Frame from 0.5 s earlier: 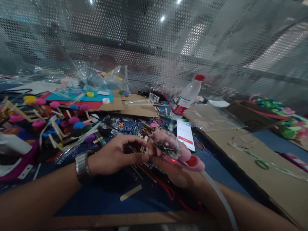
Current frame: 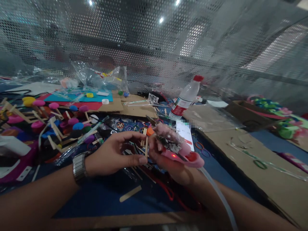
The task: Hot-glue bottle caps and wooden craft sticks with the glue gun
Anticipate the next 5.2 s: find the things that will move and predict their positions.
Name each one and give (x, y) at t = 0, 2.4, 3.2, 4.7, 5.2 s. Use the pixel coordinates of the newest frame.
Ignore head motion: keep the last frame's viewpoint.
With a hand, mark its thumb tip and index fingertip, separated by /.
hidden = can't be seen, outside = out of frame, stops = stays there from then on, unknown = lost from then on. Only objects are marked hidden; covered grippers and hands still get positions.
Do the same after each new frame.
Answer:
pink hot glue gun: (175, 146) (175, 155) (178, 142) (179, 141) (179, 140)
wooden craft stick piece: (146, 146) (148, 150) (146, 146) (149, 151) (149, 153)
left hand: (148, 161)/(148, 142) (152, 161)/(151, 151) (149, 161)/(147, 141) (149, 170)/(154, 142) (150, 172)/(155, 146)
right hand: (146, 153)/(154, 152) (144, 160)/(150, 159) (149, 144)/(155, 143) (146, 146)/(160, 144) (145, 146)/(156, 146)

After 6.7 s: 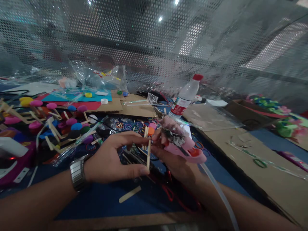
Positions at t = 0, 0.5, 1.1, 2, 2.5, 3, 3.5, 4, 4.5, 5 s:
pink hot glue gun: (180, 140) (179, 139) (182, 140) (178, 139) (179, 140) (175, 144) (175, 145) (171, 146) (170, 148) (170, 148)
left hand: (150, 172)/(150, 144) (150, 173)/(151, 144) (151, 176)/(151, 144) (150, 179)/(153, 146) (149, 171)/(150, 144) (154, 178)/(154, 146) (152, 172)/(152, 146) (153, 175)/(155, 151) (150, 166)/(151, 150) (148, 162)/(150, 149)
right hand: (145, 148)/(158, 143) (144, 147)/(159, 148) (147, 148)/(159, 147) (146, 149)/(159, 148) (148, 142)/(159, 145) (150, 146)/(159, 150) (150, 147)/(158, 149) (151, 148)/(156, 151) (149, 149)/(156, 153) (148, 150)/(153, 149)

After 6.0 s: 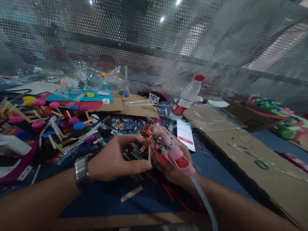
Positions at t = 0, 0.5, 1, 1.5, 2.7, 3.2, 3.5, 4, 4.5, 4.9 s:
pink hot glue gun: (170, 148) (171, 148) (175, 147) (173, 147) (177, 142) (172, 148) (172, 148) (177, 146) (175, 146) (173, 148)
wooden craft stick piece: (150, 153) (149, 152) (146, 144) (146, 148) (143, 141) (147, 148) (146, 149) (147, 145) (147, 148) (148, 151)
left hand: (152, 166)/(151, 151) (151, 164)/(152, 147) (149, 151)/(151, 144) (149, 154)/(151, 146) (142, 142)/(149, 140) (149, 153)/(154, 145) (150, 155)/(157, 146) (147, 152)/(157, 142) (149, 157)/(159, 144) (151, 163)/(157, 146)
right hand: (149, 151)/(154, 147) (150, 151)/(154, 147) (151, 148)/(155, 149) (146, 152)/(155, 150) (153, 142)/(156, 146) (148, 150)/(154, 147) (146, 149)/(155, 148) (150, 147)/(157, 147) (153, 146)/(158, 147) (151, 149)/(156, 148)

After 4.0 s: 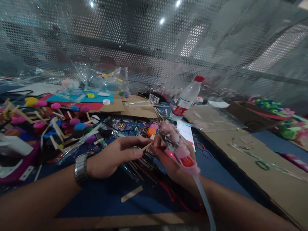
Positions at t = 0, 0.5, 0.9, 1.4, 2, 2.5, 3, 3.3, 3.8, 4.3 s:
pink hot glue gun: (177, 146) (175, 146) (173, 148) (173, 149) (171, 149) (171, 151) (171, 152) (173, 152) (175, 160) (173, 151)
wooden craft stick piece: (147, 146) (147, 148) (148, 152) (149, 151) (148, 152) (148, 151) (148, 151) (148, 151) (143, 142) (148, 151)
left hand: (148, 152)/(157, 142) (150, 157)/(159, 145) (151, 163)/(157, 147) (151, 163)/(154, 144) (152, 165)/(155, 146) (152, 164)/(152, 145) (151, 163)/(155, 146) (151, 163)/(154, 147) (147, 153)/(149, 140) (150, 164)/(155, 148)
right hand: (150, 147)/(157, 148) (153, 146)/(158, 147) (151, 149)/(157, 148) (152, 151)/(157, 151) (152, 148)/(154, 148) (152, 151)/(155, 152) (152, 150)/(152, 147) (152, 149)/(154, 149) (153, 155)/(154, 155) (151, 149)/(154, 150)

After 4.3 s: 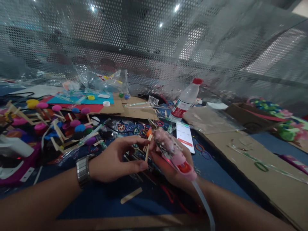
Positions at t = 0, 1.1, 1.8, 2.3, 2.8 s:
pink hot glue gun: (172, 152) (170, 152) (172, 157) (172, 155) (175, 161)
left hand: (150, 165)/(155, 149) (150, 168)/(154, 145) (150, 163)/(150, 145) (150, 166)/(153, 145) (149, 163)/(148, 143)
right hand: (151, 151)/(153, 151) (150, 150)/(153, 151) (152, 156)/(155, 158) (150, 154)/(153, 152) (152, 157)/(155, 159)

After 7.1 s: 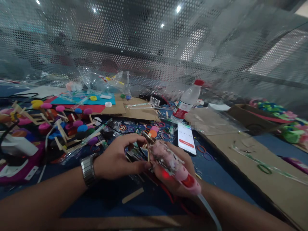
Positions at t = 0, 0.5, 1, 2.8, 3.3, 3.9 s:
pink hot glue gun: (172, 164) (173, 164) (174, 165) (177, 138) (171, 135) (167, 135)
wooden craft stick piece: (149, 154) (148, 152) (148, 151) (153, 164) (136, 128) (130, 123)
left hand: (152, 165)/(149, 148) (152, 164)/(148, 147) (152, 165)/(149, 145) (152, 184)/(159, 153) (143, 136)/(137, 123) (137, 127)/(132, 118)

